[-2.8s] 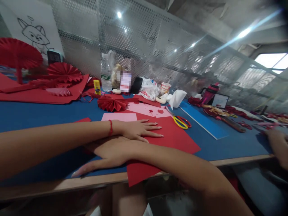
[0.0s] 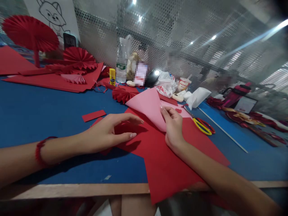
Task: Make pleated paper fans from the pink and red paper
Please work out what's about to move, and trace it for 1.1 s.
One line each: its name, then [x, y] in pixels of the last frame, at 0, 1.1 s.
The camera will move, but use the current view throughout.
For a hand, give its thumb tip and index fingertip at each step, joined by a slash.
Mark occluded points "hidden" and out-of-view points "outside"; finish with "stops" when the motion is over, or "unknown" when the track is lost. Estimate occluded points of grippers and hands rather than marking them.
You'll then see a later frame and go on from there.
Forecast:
folded pink paper sheet: [150, 107] [138, 121]
left hand: [136, 133]/[143, 125] [122, 120]/[130, 119]
right hand: [161, 107]/[159, 110] [153, 121]/[154, 112]

